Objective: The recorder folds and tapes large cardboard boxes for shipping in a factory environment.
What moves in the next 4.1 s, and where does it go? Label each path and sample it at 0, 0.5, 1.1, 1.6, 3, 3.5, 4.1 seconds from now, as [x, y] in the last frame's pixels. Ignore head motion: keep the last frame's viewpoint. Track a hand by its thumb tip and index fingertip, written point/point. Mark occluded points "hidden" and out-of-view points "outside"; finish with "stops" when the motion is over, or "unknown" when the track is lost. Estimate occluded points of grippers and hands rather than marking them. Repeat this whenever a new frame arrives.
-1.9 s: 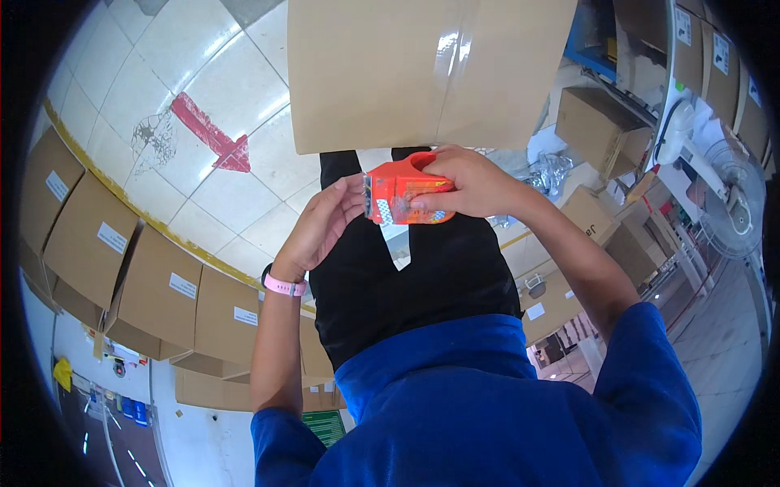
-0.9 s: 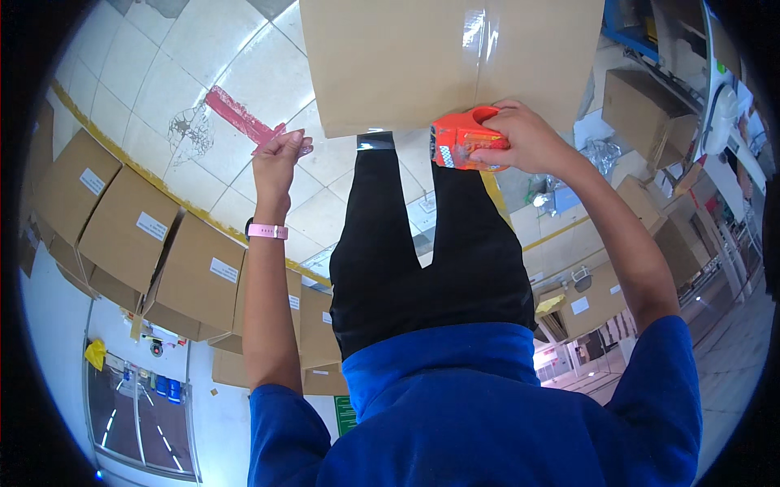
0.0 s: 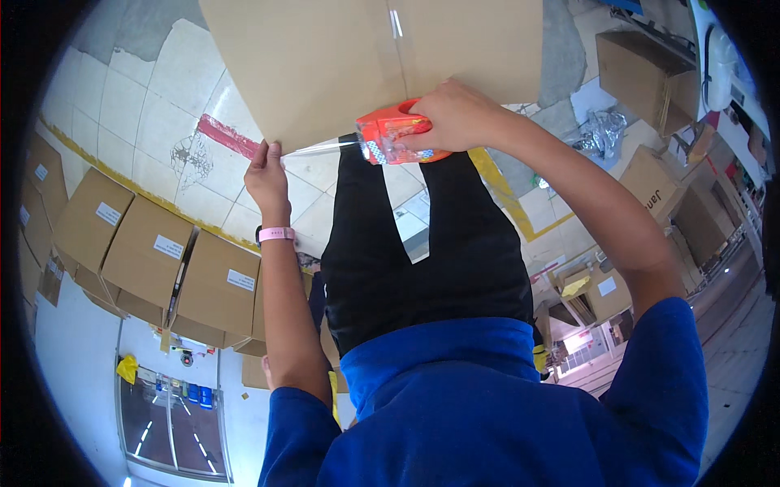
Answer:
orange tape dispenser: [400, 134] [573, 119] [562, 106] [561, 107] [657, 79] outside [529, 3]
left hand: [275, 141]/[269, 139] [261, 143]/[261, 141] [250, 148]/[248, 145] [538, 85]/[533, 52] [544, 109]/[525, 74] [455, 106]/[445, 117] [424, 112]/[429, 127]
right hand: [403, 147]/[429, 130] [559, 133]/[565, 115] [550, 119]/[558, 103] [549, 119]/[555, 104] [640, 87]/[628, 85] [507, 18]/[529, 6] [528, 82]/[513, 80]

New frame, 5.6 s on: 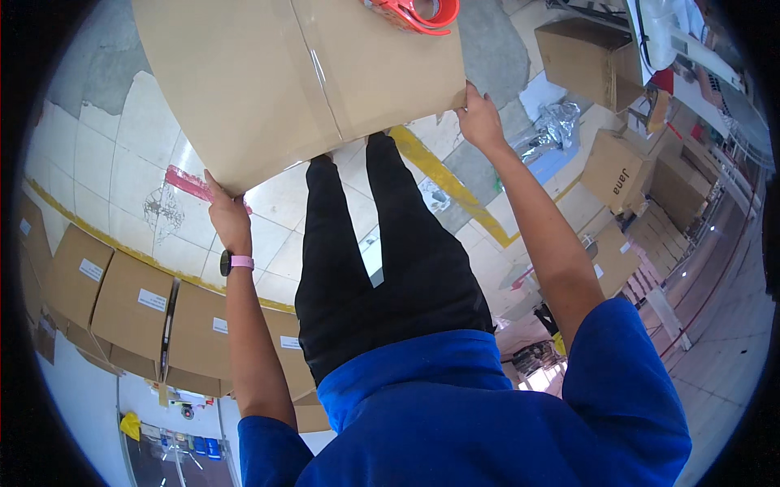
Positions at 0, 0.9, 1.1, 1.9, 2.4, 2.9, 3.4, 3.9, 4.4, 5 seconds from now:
orange tape dispenser: [416, 11] [416, 11] outside [384, 204] [429, 125] [338, 150] [290, 206] [268, 233] [276, 203] [269, 204]
large taped cardboard box: [310, 63] [310, 63] [310, 63] [277, 21] [262, 17] [257, 61] [268, 84] stops
left hand: [239, 191]/[208, 167] [210, 184]/[229, 187] [208, 171]/[195, 174] unknown
right hand: [458, 108]/[462, 80] [438, 82]/[458, 72] [412, 35]/[430, 10] [402, 222]/[382, 197] [462, 153]/[461, 130] [406, 139]/[394, 122] [354, 181]/[343, 173] [301, 229]/[311, 200] [313, 202]/[318, 162] [305, 200]/[313, 164]

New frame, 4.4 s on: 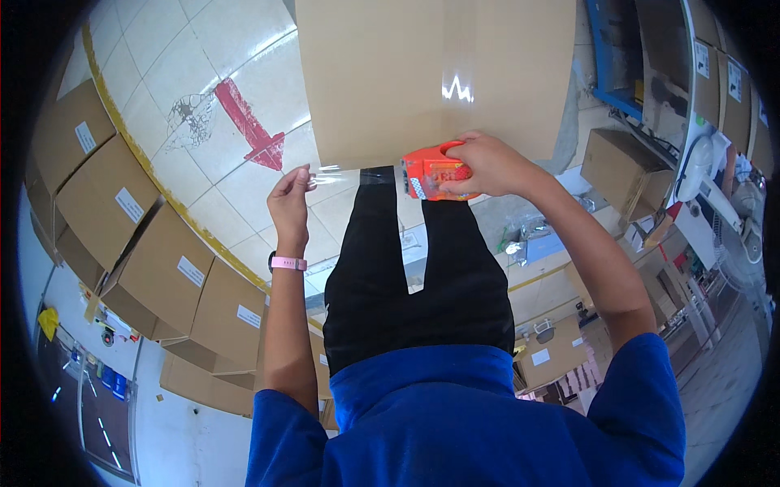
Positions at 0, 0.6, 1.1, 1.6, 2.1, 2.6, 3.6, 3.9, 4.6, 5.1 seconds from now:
orange tape dispenser: [439, 172] [431, 169] [431, 167] [498, 169] [569, 163] [565, 159] [584, 150] [612, 100] [552, 50] [552, 50]
left hand: [304, 169]/[308, 166] [311, 159]/[313, 157] [327, 158]/[317, 155] [308, 163]/[301, 161] [301, 161]/[290, 165] [390, 126]/[375, 104] [554, 141]/[560, 97] [549, 127]/[554, 93] [489, 156]/[490, 164] [463, 157]/[457, 170]
right hand: [444, 189]/[452, 158] [433, 184]/[445, 157] [430, 184]/[448, 162] [497, 180]/[503, 158] [569, 175]/[568, 153] [564, 170]/[564, 148] [575, 147]/[582, 141] [605, 99]/[612, 91] [557, 158]/[551, 154] [555, 132]/[530, 134]

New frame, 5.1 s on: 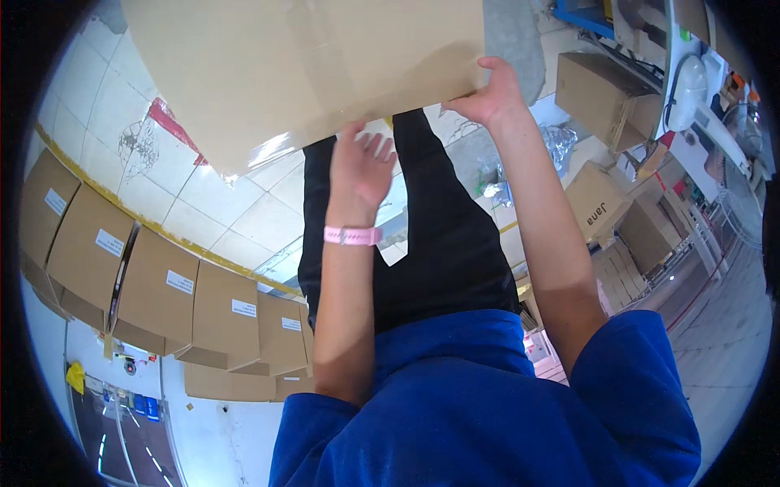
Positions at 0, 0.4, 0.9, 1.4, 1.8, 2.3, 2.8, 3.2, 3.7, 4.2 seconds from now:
orange tape dispenser: outside outside outside outside outside outside [656, 23] [731, 94] [725, 80] [725, 80]
large taped cardboard box: [314, 51] [314, 51] [314, 51] [314, 51] [314, 51] [314, 51] [314, 51] [314, 51] [314, 51] outside
left hand: [354, 120]/[366, 132] [284, 127]/[305, 135] [239, 163]/[251, 156] [236, 178]/[210, 165] [234, 173]/[204, 148] [220, 162]/[230, 161] [205, 161]/[221, 163] [210, 151]/[214, 156] [206, 122]/[189, 116] [117, 161]/[123, 149]
right hand: [478, 60]/[451, 69] [407, 77]/[392, 81] [325, 117]/[326, 113] [470, 103]/[492, 68] [463, 93]/[485, 70] [451, 28]/outside [604, 32]/[614, 32] [703, 69]/[708, 79] [619, 35]/[632, 26] outside

